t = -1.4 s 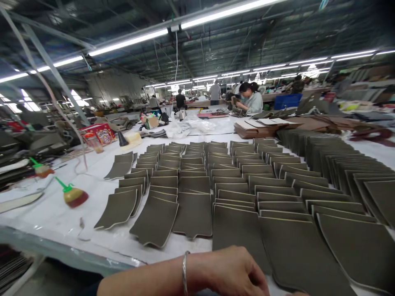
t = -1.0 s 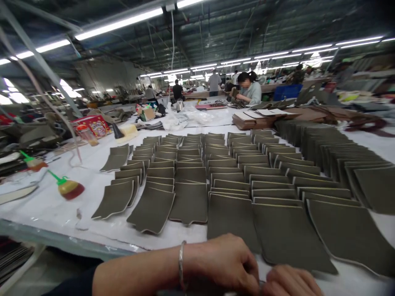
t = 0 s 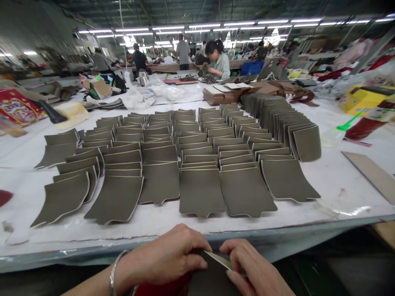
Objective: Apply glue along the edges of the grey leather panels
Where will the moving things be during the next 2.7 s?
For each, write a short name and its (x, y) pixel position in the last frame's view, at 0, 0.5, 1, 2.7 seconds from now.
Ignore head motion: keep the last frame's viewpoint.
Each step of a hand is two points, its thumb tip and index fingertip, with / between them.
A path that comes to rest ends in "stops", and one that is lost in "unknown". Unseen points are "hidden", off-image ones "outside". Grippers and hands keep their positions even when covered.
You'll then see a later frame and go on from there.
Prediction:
grey leather panel: (211, 278) (211, 285) (219, 290) (247, 255)
left hand: (204, 270)/(211, 271) (203, 273)/(207, 288) (221, 274)/(228, 292) unknown

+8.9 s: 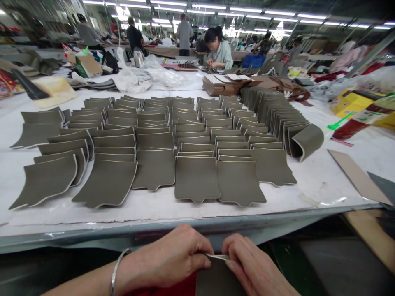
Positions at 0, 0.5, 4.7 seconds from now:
grey leather panel: (216, 278) (216, 281) (345, 113)
grey leather panel: (273, 166) (273, 166) (231, 193)
left hand: (210, 268)/(199, 276) (214, 270)/(218, 285) (221, 176)/(221, 187)
right hand: (232, 255)/(230, 267) (231, 260)/(235, 278) unknown

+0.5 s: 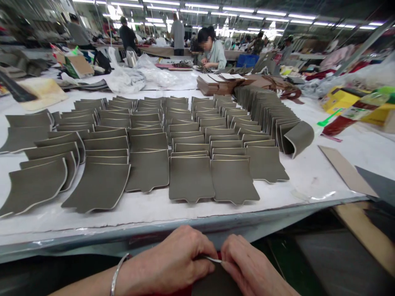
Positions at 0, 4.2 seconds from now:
grey leather panel: (213, 280) (329, 110)
grey leather panel: (267, 164) (221, 192)
left hand: (208, 270)/(213, 284) (214, 175)/(214, 186)

